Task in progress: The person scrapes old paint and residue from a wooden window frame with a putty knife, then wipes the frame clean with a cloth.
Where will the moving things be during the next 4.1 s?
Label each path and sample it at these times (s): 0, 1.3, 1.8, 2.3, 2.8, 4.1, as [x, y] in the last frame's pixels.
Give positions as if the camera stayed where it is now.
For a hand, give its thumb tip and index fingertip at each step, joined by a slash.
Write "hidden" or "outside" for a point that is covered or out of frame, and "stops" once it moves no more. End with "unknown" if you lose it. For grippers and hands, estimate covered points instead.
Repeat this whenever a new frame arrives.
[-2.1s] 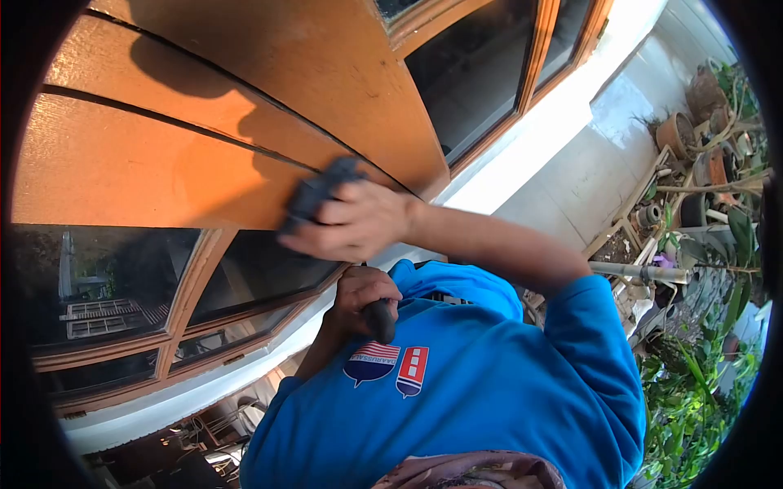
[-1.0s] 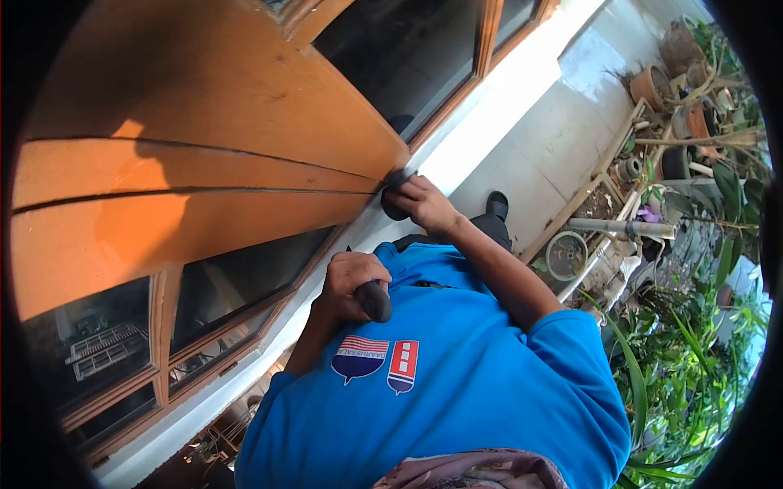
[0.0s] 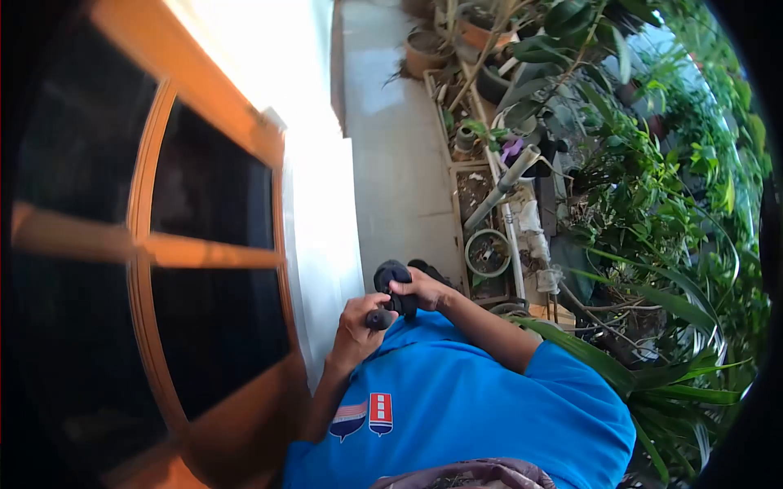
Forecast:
dark grey cloth: [394, 284] [451, 289] [434, 300] [422, 319] hidden [435, 379]
putty knife with dark handle: [379, 318] [446, 273] [414, 282] [413, 301] hidden [447, 365]
left hand: [393, 314]/[385, 300] [445, 285]/[441, 268] [427, 293]/[420, 278] [421, 307]/[421, 288] [393, 397]/[426, 339] outside
right hand: [390, 284]/[381, 278] [429, 283]/[430, 270] [422, 310]/[423, 293] [409, 325]/[402, 287] [411, 300]/[415, 290] [430, 368]/[435, 359]

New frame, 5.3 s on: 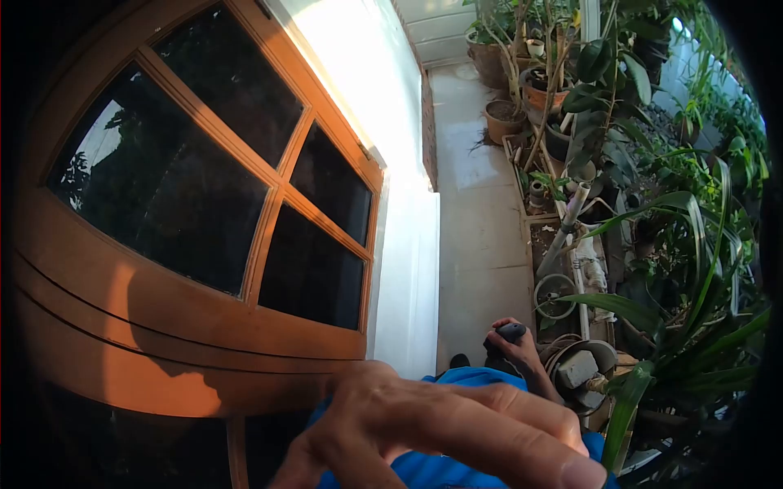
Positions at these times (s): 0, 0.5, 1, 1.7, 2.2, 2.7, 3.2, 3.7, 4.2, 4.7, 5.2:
dark grey cloth: [497, 358] [507, 357] [512, 364] [516, 371] [498, 358] [424, 299] [229, 34] [161, 27] [178, 22] [165, 36] [178, 27]
putty knife with dark handle: [510, 331] [522, 333] [527, 337] [531, 343] [488, 342] [339, 320] [238, 266] [246, 266] [255, 274] [254, 272] [249, 267]
left hand: [298, 481]/outside outside unknown
right hand: [489, 336]/[494, 328] [504, 335]/[507, 330] [507, 340]/[510, 334] [514, 346]/[516, 340] [480, 351]/[477, 332] [421, 284]/[423, 271] [222, 44]/[232, 17] [158, 26]/[161, 14] [170, 16]/[180, 7] [156, 36]/[162, 25] [171, 17]/[180, 10]

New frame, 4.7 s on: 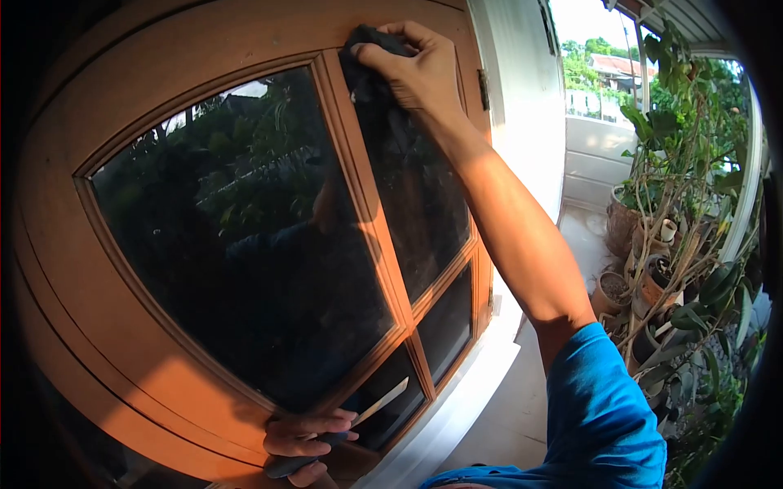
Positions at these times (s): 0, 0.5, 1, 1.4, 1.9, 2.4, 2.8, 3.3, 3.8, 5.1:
dark grey cloth: [369, 61] [389, 58] [393, 50] [459, 184] hidden hidden hidden hidden hidden hidden
putty knife with dark handle: [340, 430] [340, 429] [336, 417] [338, 185] [340, 62] [341, 56] [354, 52] [348, 48] [345, 57] [345, 57]
left hand: [322, 460]/[321, 446] [323, 459]/[319, 442] [323, 451]/[321, 430] [281, 204]/[299, 183] [298, 50]/[306, 52] [309, 35]/[312, 39] [327, 31]/[328, 36] [317, 33]/[318, 40] [315, 44]/[319, 51] [321, 40]/[318, 49]
right hand: [358, 53]/[370, 40] [387, 39]/[399, 35] [392, 35]/[406, 30] [438, 161]/[446, 123] [349, 94]/[368, 50] [349, 87]/[358, 73] [347, 90]/[356, 77] [346, 83]/[356, 67] [349, 86]/[357, 66] [346, 88]/[361, 52]

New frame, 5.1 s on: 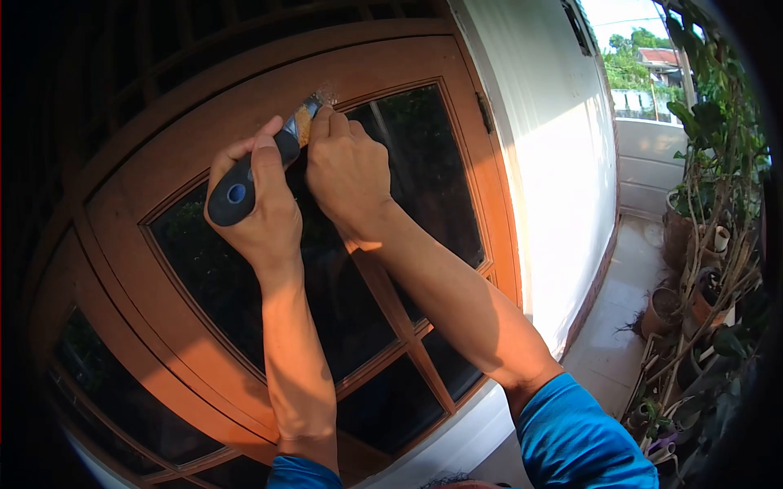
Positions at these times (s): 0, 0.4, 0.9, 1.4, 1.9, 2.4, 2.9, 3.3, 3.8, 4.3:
dark grey cloth: hidden hidden [375, 100] [364, 101] [347, 121] [350, 119] [358, 111] [349, 117] [273, 145] [332, 130]
putty knife with dark handle: [284, 145] [285, 140] [225, 244] [252, 343] [259, 362] [260, 375] [265, 374] [264, 386] [275, 401] [289, 395]
left hand: [261, 141]/[266, 143] [261, 135]/[265, 135] [187, 298]/[190, 274] [225, 396]/[227, 371] [239, 406]/[239, 388] [242, 418]/[238, 400] [249, 416]/[243, 396] [247, 427]/[241, 408] [252, 439]/[246, 420] [266, 434]/[261, 415]
right hand: [320, 148]/[329, 114] [319, 139]/[333, 109] [360, 101]/[377, 86] [359, 85]/[362, 76] [336, 101]/[346, 90] [336, 103]/[350, 90] [347, 90]/[357, 79] [338, 96]/[345, 84] [271, 127]/[265, 127] [312, 92]/[314, 82]

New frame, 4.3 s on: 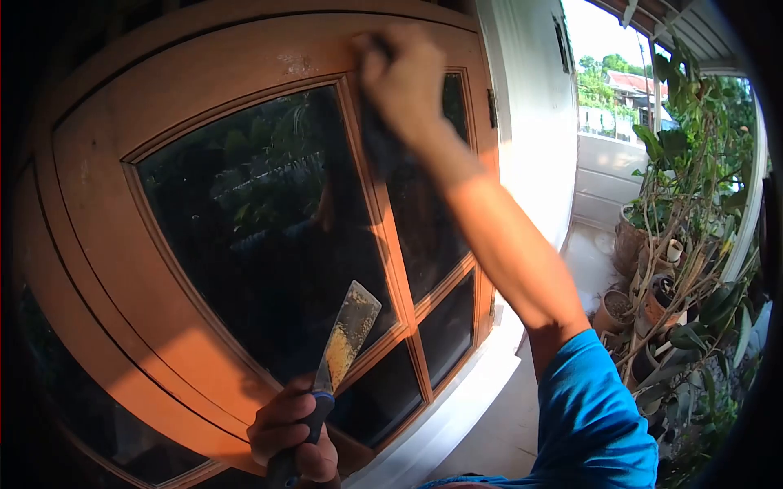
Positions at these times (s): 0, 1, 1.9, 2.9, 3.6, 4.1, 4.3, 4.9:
dark grey cloth: [377, 92] [359, 90] [383, 87] [381, 109] [385, 103] [388, 99] [389, 97] [389, 82]
putty knife with dark handle: [322, 394] [303, 411] [341, 331] [356, 85] [361, 62] [355, 62] [353, 59] [276, 306]
left hand: [299, 448]/[290, 425] [290, 470]/[286, 450] [317, 396]/[314, 369] [336, 64]/[338, 70] [347, 31]/[351, 35] [339, 29]/[346, 29] [321, 29]/[327, 28] [218, 390]/[219, 348]
right hand: [367, 47]/[371, 38] [367, 23]/[374, 25] [384, 81]/[379, 63] [375, 114]/[387, 83] [379, 86]/[385, 85] [376, 84]/[381, 84] [378, 84]/[393, 77] [389, 68]/[393, 53]

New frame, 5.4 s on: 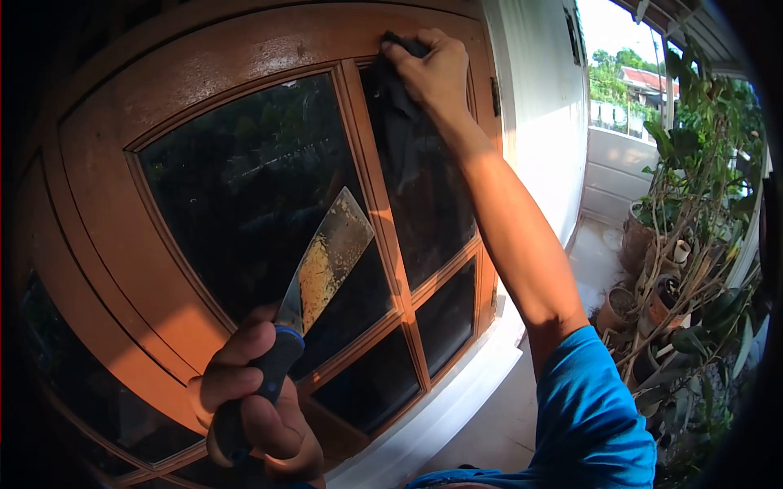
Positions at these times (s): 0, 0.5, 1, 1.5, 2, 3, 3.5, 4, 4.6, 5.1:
dark grey cloth: [396, 83] [393, 89] [386, 98] [367, 141] [383, 195] [444, 95] [424, 83] [398, 92] [389, 92] [382, 113]
putty knife with dark handle: [289, 333] [284, 347] [290, 355] [300, 359] [325, 358] [424, 391] hidden hidden hidden [570, 393]
left hand: [245, 406]/[247, 363] [249, 411]/[250, 377] [257, 412]/[257, 385] [273, 405]/[269, 384] [302, 406]/[299, 384] [461, 402]/[465, 382] unknown
right hand: [386, 45]/[401, 40] [382, 51]/[393, 46] [383, 58]/[395, 51] [364, 122]/[348, 107] [395, 218]/[377, 205] [436, 48]/[427, 34] [399, 28]/[414, 32] [391, 38]/[392, 26] [385, 52]/[392, 39] [379, 71]/[368, 52]

